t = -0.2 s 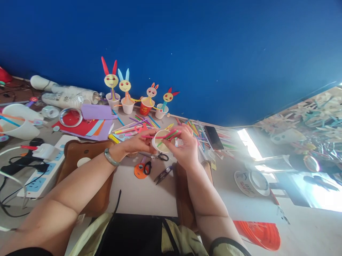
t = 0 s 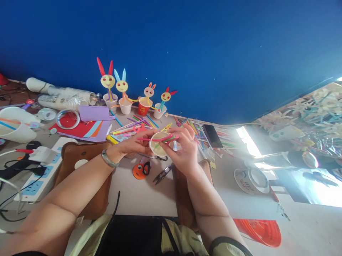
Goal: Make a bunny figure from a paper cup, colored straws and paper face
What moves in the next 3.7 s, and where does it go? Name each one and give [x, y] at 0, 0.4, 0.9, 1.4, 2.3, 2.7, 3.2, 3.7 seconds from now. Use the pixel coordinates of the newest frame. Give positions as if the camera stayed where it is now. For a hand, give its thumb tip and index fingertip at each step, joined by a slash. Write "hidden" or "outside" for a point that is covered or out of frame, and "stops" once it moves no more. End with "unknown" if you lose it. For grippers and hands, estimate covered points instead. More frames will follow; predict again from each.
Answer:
white paper cup with colored straws: [159, 144] [159, 144] [159, 146] [159, 146] [160, 147] [160, 145] [157, 128] [157, 129]
left hand: [155, 156]/[165, 136] [155, 155]/[165, 136] [154, 156]/[163, 138] [155, 157]/[163, 140] [157, 159]/[163, 141] [157, 156]/[162, 140] [156, 141]/[159, 130] [157, 142]/[159, 132]
right hand: [162, 140]/[166, 141] [161, 142]/[163, 140] [163, 142]/[158, 141] [162, 143]/[159, 143] [163, 144]/[160, 146] [159, 143]/[159, 143] [166, 132]/[173, 119] [167, 129]/[164, 130]

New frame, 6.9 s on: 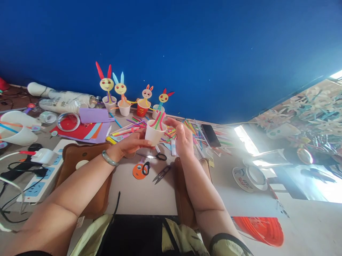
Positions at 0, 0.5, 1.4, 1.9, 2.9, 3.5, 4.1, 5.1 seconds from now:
left hand: [153, 143]/[158, 135] [152, 141]/[156, 131] [147, 129]/[146, 117] [152, 130]/[149, 130] [151, 127]/[148, 130] [149, 127]/[147, 129] [149, 126]/[147, 129] [143, 119]/[148, 127]
right hand: [178, 123]/[166, 120] [160, 130]/[161, 124] [154, 138]/[161, 124] [148, 144]/[151, 128] stops

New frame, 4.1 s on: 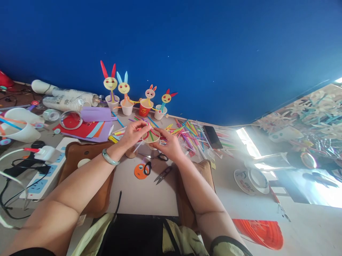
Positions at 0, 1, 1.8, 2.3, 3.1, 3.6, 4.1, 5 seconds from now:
white paper cup with colored straws: [152, 137] [152, 136] [151, 137] [159, 131] [155, 132] [146, 126] [148, 113] [131, 189]
left hand: [152, 126]/[150, 129] [147, 119]/[151, 127] [151, 123]/[151, 126] [137, 112]/[145, 112] [156, 140]/[159, 129] [150, 124]/[151, 121] [152, 104]/[149, 103] [135, 196]/[133, 176]
right hand: [150, 144]/[151, 128] [150, 143]/[153, 128] [149, 145]/[151, 129] [156, 134]/[162, 122] [153, 138]/[159, 123] [151, 138]/[159, 116] [154, 176]/[150, 168] [165, 186]/[160, 179]

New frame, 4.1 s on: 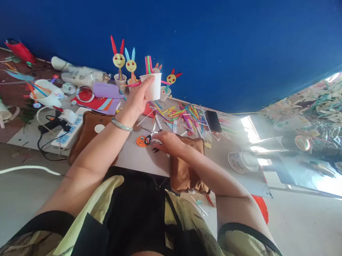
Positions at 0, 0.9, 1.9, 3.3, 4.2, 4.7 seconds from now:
white paper cup with colored straws: [152, 85] [134, 150] [129, 148] [131, 145] [142, 138] [141, 140]
orange paper bunny face with purple ears: [141, 142] hidden hidden [151, 141] [162, 137] [162, 139]
left hand: [156, 75]/[153, 76] [136, 152]/[136, 140] [132, 144]/[134, 139] [136, 143]/[135, 134] [146, 146]/[142, 133] [142, 149]/[139, 136]
right hand: [154, 145]/[151, 139] [162, 154]/[158, 148] [150, 140]/[145, 139] [155, 142]/[155, 143] [167, 140]/[166, 140] [166, 142]/[165, 143]

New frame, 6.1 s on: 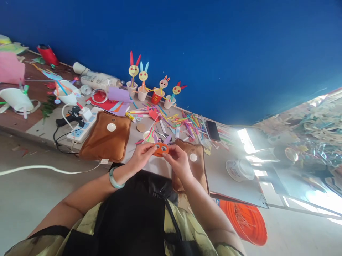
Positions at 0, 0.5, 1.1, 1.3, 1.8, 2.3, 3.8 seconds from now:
white paper cup with colored straws: [150, 137] [150, 137] [150, 137] [146, 139] [152, 146] [153, 147] [150, 143]
orange paper bunny face with purple ears: [161, 149] [155, 146] [131, 128] [133, 125] [136, 124] [136, 127] [133, 142]
left hand: [160, 146]/[161, 148] [158, 151]/[156, 147] [133, 130]/[134, 130] [136, 128]/[134, 128] [139, 125]/[139, 125] [139, 128]/[139, 128] [127, 145]/[131, 141]
right hand: [162, 152]/[165, 150] [158, 149]/[160, 151] [153, 136]/[155, 129] [145, 132]/[146, 128] [151, 132]/[154, 132] [152, 129]/[154, 135] [153, 133]/[152, 132]

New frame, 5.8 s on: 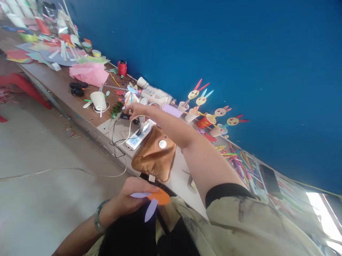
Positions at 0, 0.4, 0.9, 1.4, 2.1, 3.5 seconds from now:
orange paper bunny face with purple ears: [159, 197] [167, 214] [174, 189] [182, 187] [183, 190] [199, 190]
black hot glue gun: hidden [140, 102] [176, 143] [183, 158] [198, 168] [225, 181]
left hand: [155, 199]/[161, 191] [160, 215]/[170, 207] [169, 189]/[173, 187] [181, 185]/[180, 186] [185, 188]/[181, 190] [193, 186]/[195, 185]

